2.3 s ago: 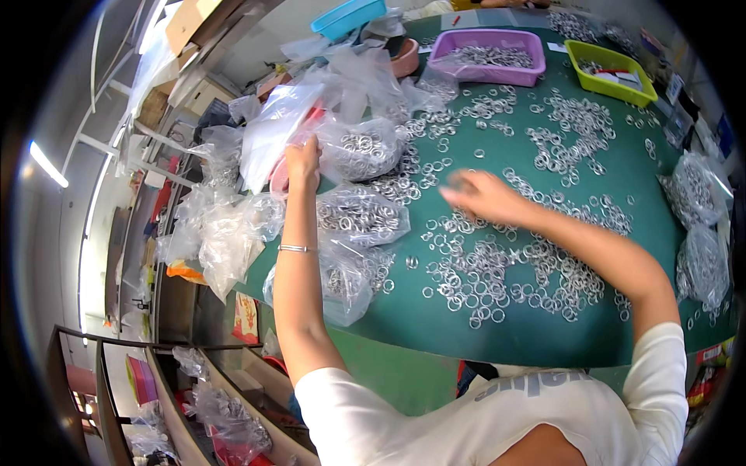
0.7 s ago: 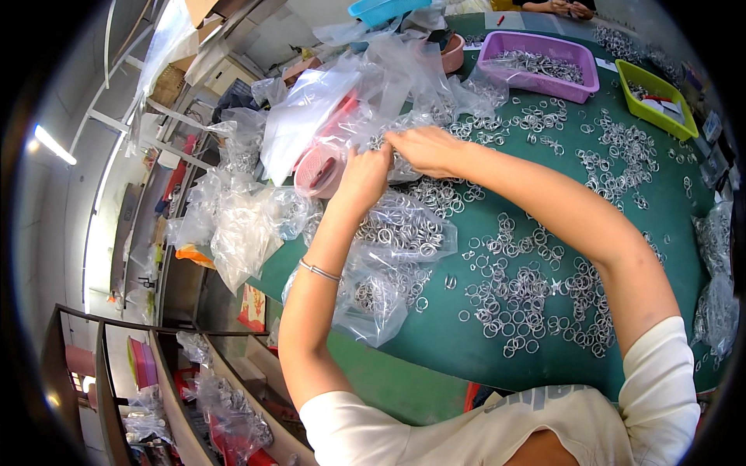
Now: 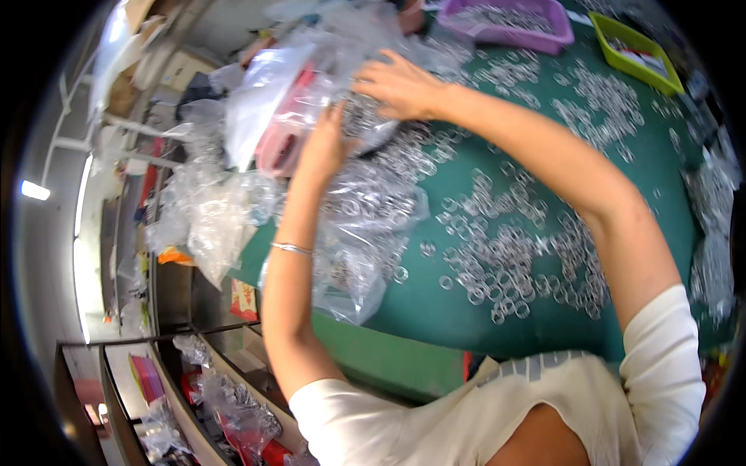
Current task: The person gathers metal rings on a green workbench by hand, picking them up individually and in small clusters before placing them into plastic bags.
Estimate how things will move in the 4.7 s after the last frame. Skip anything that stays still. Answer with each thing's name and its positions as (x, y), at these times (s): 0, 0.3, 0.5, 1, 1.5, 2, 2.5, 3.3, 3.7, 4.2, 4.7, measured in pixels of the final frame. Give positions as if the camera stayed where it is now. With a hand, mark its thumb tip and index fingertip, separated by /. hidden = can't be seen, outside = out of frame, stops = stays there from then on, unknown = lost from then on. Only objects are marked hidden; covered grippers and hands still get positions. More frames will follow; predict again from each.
large handful of metal rings: hidden hidden hidden hidden (616, 243) hidden hidden hidden hidden (615, 215) (597, 244)
left hand: (354, 140)/(343, 101) (433, 159)/(430, 132) (518, 275)/(534, 233) (515, 264)/(517, 249) (527, 235)/(525, 229) (569, 260)/(575, 247) (537, 230)/(537, 223) (568, 238)/(571, 216) (553, 257)/(560, 235) (546, 275)/(557, 252) (567, 269)/(563, 244)
right hand: (384, 115)/(354, 90) (524, 186)/(519, 171) (580, 283)/(578, 251) (622, 254)/(625, 238) (622, 240)/(618, 241) (601, 255)/(602, 249) (615, 243)/(618, 234) (623, 216)/(614, 209) (583, 184)/(583, 175) (613, 196)/(610, 215) (599, 231)/(596, 242)

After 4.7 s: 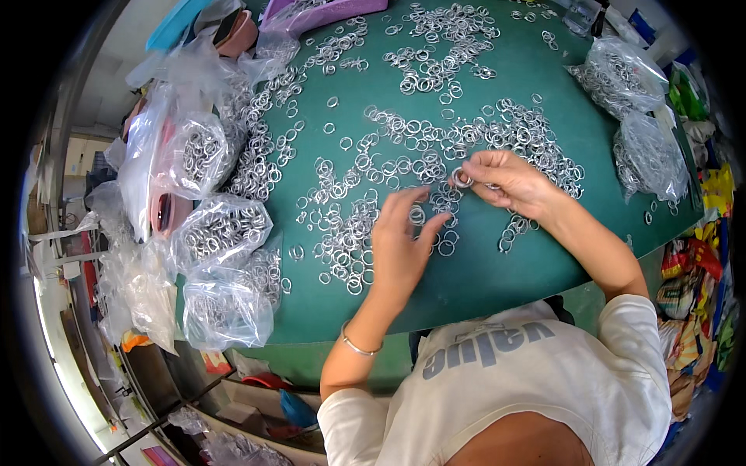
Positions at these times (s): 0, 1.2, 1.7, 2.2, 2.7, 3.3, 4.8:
large handful of metal rings: (469, 179) (468, 208) (487, 216) (495, 188) (490, 162) (483, 130) hidden
left hand: (444, 219)/(428, 194) (461, 218)/(459, 209) (465, 222)/(468, 212) (423, 203)/(424, 198) (412, 198)/(421, 195) (400, 159)/(402, 146) (382, 220)/(387, 196)
right hand: (464, 164)/(467, 178) (461, 200)/(468, 201) (461, 219)/(458, 202) (497, 180)/(483, 188) (439, 161)/(439, 155) (471, 110)/(471, 120) (431, 160)/(431, 158)

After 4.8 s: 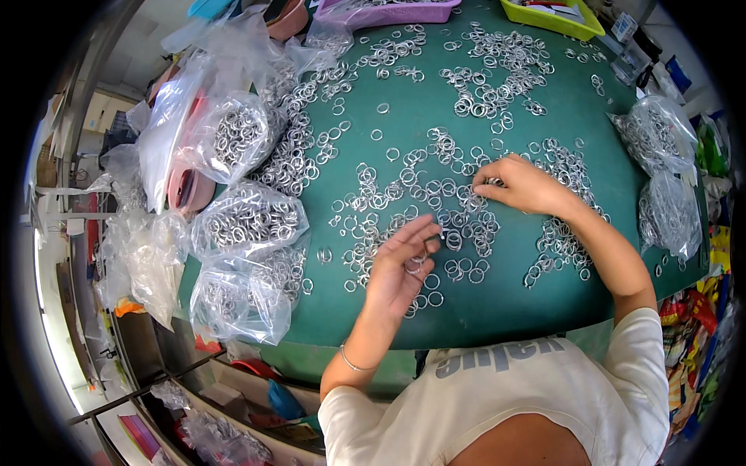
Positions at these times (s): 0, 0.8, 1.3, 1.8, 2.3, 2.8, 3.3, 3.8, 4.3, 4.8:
large handful of metal rings: hidden hidden (471, 240) (431, 257) (451, 260) (472, 264) (473, 272) (467, 275) (462, 277) (456, 279)
a few silver metal rings: (414, 263) (449, 295) (422, 296) (397, 296) (373, 296) (366, 306) (359, 316) (351, 327) (377, 311) (361, 314)
left hand: (420, 239)/(427, 215) (453, 269)/(468, 257) (442, 295)/(443, 285) (381, 286)/(376, 282) (368, 294)/(376, 289) (368, 292)/(362, 283) (400, 293)/(395, 289) (337, 302)/(349, 315) (368, 308)/(373, 284) (364, 307)/(363, 283)
right hand: (475, 187)/(474, 184) (419, 172)/(417, 165) (452, 230)/(442, 235) (418, 265)/(422, 265) (424, 278)/(422, 274) (449, 265)/(442, 262) (464, 262)/(462, 268) (439, 308)/(429, 298) (450, 299)/(441, 290) (455, 256)/(438, 262)

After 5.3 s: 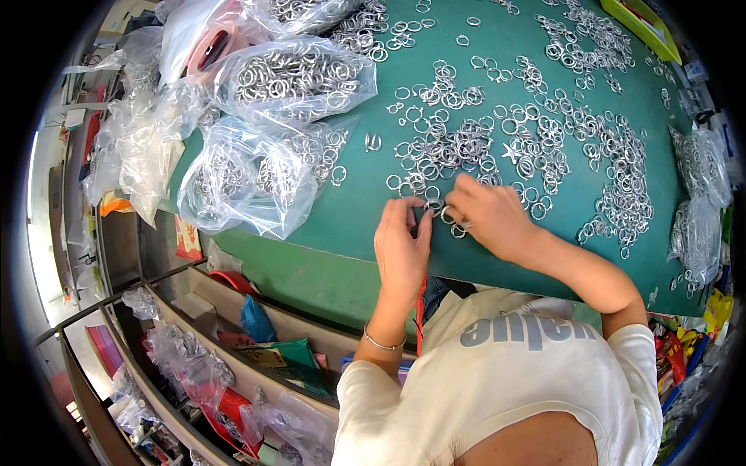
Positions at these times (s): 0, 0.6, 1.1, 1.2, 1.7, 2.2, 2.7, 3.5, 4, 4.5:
large handful of metal rings: (512, 198) (493, 189) (443, 244) (438, 243) (412, 239) (421, 235) (421, 234) (449, 241) (449, 231) (465, 216)
a few silver metal rings: (415, 224) (425, 203) hidden hidden hidden hidden hidden hidden hidden hidden
small handful of metal rings: hidden hidden hidden hidden hidden hidden hidden (539, 163) (544, 171) (550, 180)
left hand: (426, 211)/(417, 203) (419, 202)/(423, 189) (439, 209)/(469, 202) (428, 207)/(455, 200) (396, 204)/(409, 223) (396, 197)/(418, 197) (405, 202)/(419, 195) (435, 202)/(451, 198) (472, 219)/(475, 214) (474, 205)/(471, 196)
right hand: (453, 211)/(457, 201) (466, 184)/(469, 203) (440, 263)/(439, 247) (439, 258)/(434, 241) (475, 171)/(470, 164) (457, 148)/(451, 142) (452, 147)/(449, 139) (511, 160)/(510, 158) (493, 174)/(497, 164) (550, 175)/(536, 171)

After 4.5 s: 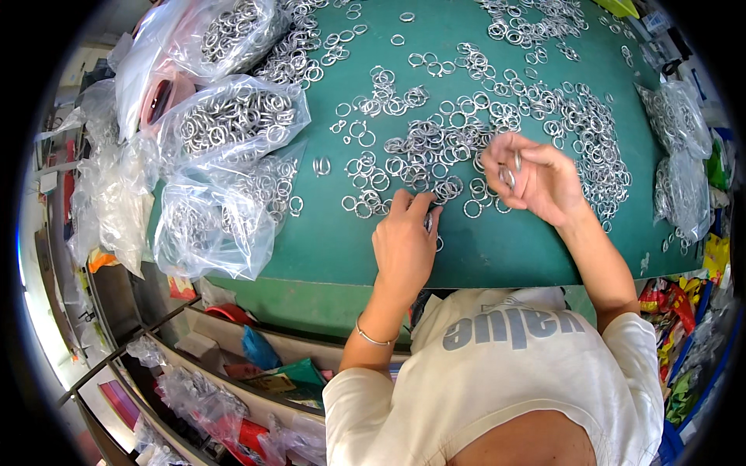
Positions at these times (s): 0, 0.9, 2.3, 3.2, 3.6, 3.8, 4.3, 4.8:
large handful of metal rings: (429, 221) (421, 224) (520, 217) (529, 217) (524, 203) (515, 181) (521, 197) (510, 209)
small handful of metal rings: (509, 171) hidden hidden hidden (605, 135) (602, 140) (596, 152) (589, 166)
left hand: (436, 209)/(432, 200) (409, 212)/(427, 185) (511, 172)/(533, 187) (539, 188)/(547, 187) (541, 172)/(542, 164) (529, 152)/(534, 151) (509, 152)/(542, 168) (510, 175)/(527, 179)
right hand: (509, 166)/(493, 164) (516, 212)/(515, 189) (576, 222)/(583, 194) (584, 144)/(583, 138) (602, 139)/(595, 126) (581, 139)/(589, 135) (618, 143)/(606, 144) (583, 176)/(583, 166)

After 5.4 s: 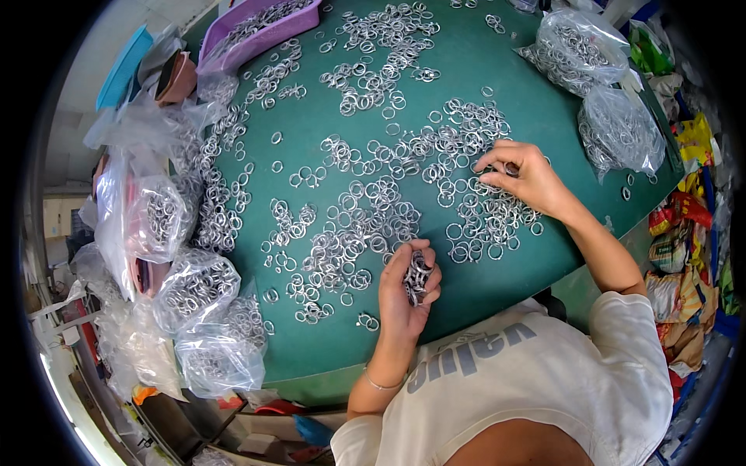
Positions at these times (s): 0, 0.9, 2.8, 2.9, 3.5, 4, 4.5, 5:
large handful of metal rings: (416, 276) (413, 278) (410, 293) (409, 295) (414, 297) (415, 298) (412, 300) (418, 294)
small handful of metal rings: (508, 170) (449, 146) hidden (423, 149) (423, 150) (424, 151) (390, 151) (383, 181)
left hand: (405, 248)/(423, 242) (401, 248)/(419, 244) (397, 264)/(414, 258) (396, 266)/(413, 261) (400, 268)/(418, 264) (401, 269)/(419, 265) (399, 272)/(417, 266) (406, 267)/(421, 260)
right hand: (484, 181)/(483, 171) (421, 131)/(410, 134) (422, 162)/(414, 158) (419, 155)/(414, 151) (394, 171)/(395, 163) (411, 143)/(393, 142) (379, 166)/(377, 164) (360, 195)/(357, 191)

